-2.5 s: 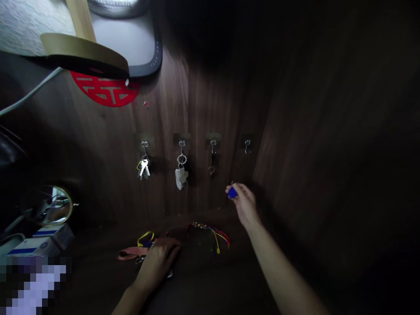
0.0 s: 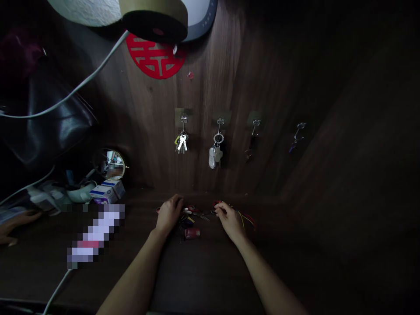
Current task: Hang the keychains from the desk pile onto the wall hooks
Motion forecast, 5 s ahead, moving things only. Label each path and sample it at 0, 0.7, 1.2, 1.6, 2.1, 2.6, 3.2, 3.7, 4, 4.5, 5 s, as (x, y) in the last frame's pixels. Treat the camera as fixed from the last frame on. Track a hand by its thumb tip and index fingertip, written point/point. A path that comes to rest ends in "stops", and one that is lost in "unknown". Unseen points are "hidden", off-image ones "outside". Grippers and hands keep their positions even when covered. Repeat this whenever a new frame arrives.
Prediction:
blue fob keychain with metal clasp: (186, 222) (192, 218) (205, 208) (210, 205) (205, 208) (204, 210) (204, 212) (205, 213) (209, 208) (212, 209) (221, 204)
left hand: (182, 200)/(184, 201) (180, 200)/(182, 201) (197, 205)/(204, 206) (204, 208)/(205, 207) (201, 202)/(204, 207) (204, 203)/(204, 209) (205, 206)/(204, 212) (206, 206)/(206, 212) (211, 213)/(213, 207) (206, 208)/(206, 208) (207, 207)/(210, 203)
right hand: (218, 208)/(214, 209) (198, 223)/(191, 223) (212, 208)/(209, 206) (217, 204)/(215, 201) (215, 206)/(212, 205) (210, 213)/(206, 207) (209, 216)/(204, 216) (210, 216)/(205, 212) (215, 212)/(211, 208) (218, 208)/(217, 207) (229, 201)/(227, 199)

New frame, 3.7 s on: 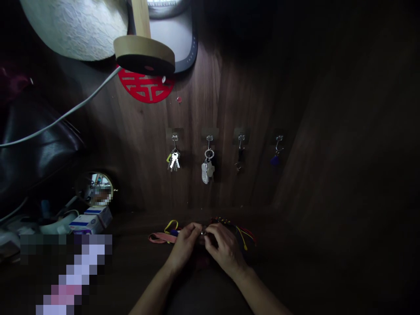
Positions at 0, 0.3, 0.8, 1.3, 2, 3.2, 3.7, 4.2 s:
blue fob keychain with metal clasp: (203, 234) (207, 228) (210, 228) (218, 222) (252, 202) (282, 168) (275, 166) (275, 166)
left hand: (203, 226)/(204, 233) (209, 233)/(210, 226) (204, 228)/(203, 228) (204, 227)/(207, 222) (198, 228)/(202, 224) (193, 224)/(197, 223) (192, 225)/(196, 224) (189, 224)/(193, 222)
right hand: (208, 236)/(202, 233) (213, 231)/(208, 228) (216, 227)/(214, 225) (226, 217)/(224, 215) (253, 196)/(252, 195) (282, 159)/(282, 160) (278, 178)/(275, 178) (240, 209)/(239, 208)

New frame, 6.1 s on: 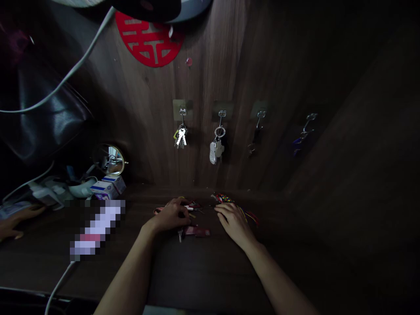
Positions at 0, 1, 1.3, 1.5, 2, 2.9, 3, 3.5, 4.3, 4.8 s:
red tag keychain with metal clasp: (194, 231) (206, 224) (208, 223) (212, 214) (220, 209) (226, 207) (225, 208) (227, 204) (275, 187) (321, 155)
left hand: (191, 223)/(191, 222) (210, 206)/(205, 212) (210, 205)/(204, 209) (207, 200)/(210, 204) (212, 207)/(221, 210) (220, 229)/(220, 207) (221, 231)/(220, 206) (218, 219)/(218, 204) (217, 219)/(220, 224) (218, 218)/(220, 224)
right hand: (219, 212)/(212, 210) (210, 211)/(208, 212) (212, 210)/(212, 210) (216, 205)/(216, 206) (229, 198)/(229, 198) (247, 193)/(248, 192) (247, 193)/(248, 192) (242, 196)/(245, 192) (264, 181)/(265, 177) (311, 144)/(315, 142)

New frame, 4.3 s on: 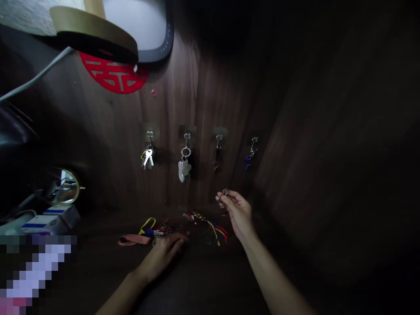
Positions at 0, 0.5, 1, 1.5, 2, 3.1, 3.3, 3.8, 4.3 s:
red tag keychain with metal clasp: (224, 202) (254, 172) (250, 174) (245, 180) stops
red tag keychain with large ring: hidden hidden hidden (181, 234) (181, 234) (162, 236) (166, 233) (175, 223) (177, 235)
pink lanyard with keys: (134, 240) (134, 240) (134, 240) (134, 240) (134, 240) (134, 240) (124, 239) (130, 257) (130, 257)
left hand: (185, 240)/(188, 245) (186, 239)/(188, 245) (185, 237)/(188, 241) (185, 242)/(190, 247) (165, 220)/(168, 226) (149, 213)/(154, 216) (157, 215)/(162, 218) (168, 220)/(179, 225) (168, 220)/(180, 223)
right hand: (223, 196)/(224, 192) (253, 162)/(256, 160) (252, 155)/(258, 156) (244, 179)/(249, 177) (213, 205)/(214, 203) (163, 241)/(160, 245) (169, 229)/(170, 233) (186, 213)/(187, 213) (189, 210)/(189, 209)

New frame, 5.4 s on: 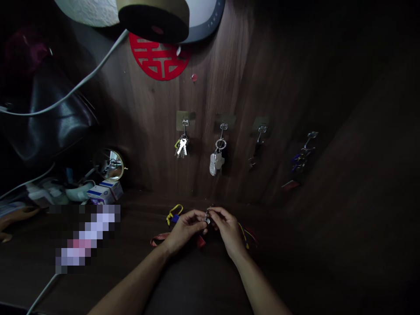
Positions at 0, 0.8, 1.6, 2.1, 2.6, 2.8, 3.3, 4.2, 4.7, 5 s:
red tag keychain with large ring: (205, 233) (206, 223) (304, 187) (315, 174) (304, 179) (304, 180) (296, 178) stops
multicolored braided cord keychain: (245, 232) (245, 232) (245, 232) (245, 232) (245, 232) (245, 232) (245, 232) (245, 232) (245, 232) (230, 217)
pink lanyard with keys: (160, 239) (160, 239) (160, 239) (160, 239) (160, 239) (160, 239) (160, 239) (158, 233) (174, 229) (178, 228)
left hand: (209, 224)/(208, 219) (206, 218)/(209, 215) (213, 229)/(214, 229) (213, 228)/(213, 228) (214, 228)/(213, 228) (214, 228)/(213, 228) (214, 228)/(213, 228) (189, 206)/(189, 201) (172, 200)/(174, 199) (180, 206)/(181, 208)
right hand: (211, 212)/(208, 211) (218, 209)/(216, 210) (322, 173)/(320, 173) (328, 148)/(329, 153) (318, 158)/(315, 163) (318, 169)/(311, 172) (301, 187)/(296, 188) (248, 216)/(245, 216) (235, 227)/(230, 226) (236, 223)/(233, 223)

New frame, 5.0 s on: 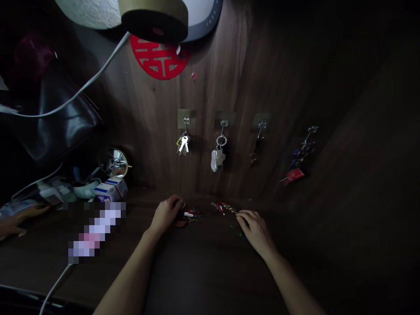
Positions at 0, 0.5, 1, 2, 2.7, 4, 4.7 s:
yellow loop keychain with blue fob: (181, 210) (181, 210) (182, 203) (246, 213) (252, 215) (258, 155) (257, 150)
multicolored braided cord keychain: (232, 211) (247, 211) (250, 211) (299, 225) stops
left hand: (183, 201)/(184, 203) (175, 203)/(175, 202) (183, 198)/(183, 204) (252, 224)/(257, 213) (227, 212)/(227, 211) (228, 223)/(233, 224) (228, 229)/(233, 227)
right hand: (238, 217)/(235, 217) (256, 215)/(254, 217) (258, 212)/(256, 212) (247, 221)/(243, 213) (259, 209)/(253, 210) (265, 158)/(265, 160) (244, 214)/(242, 213)

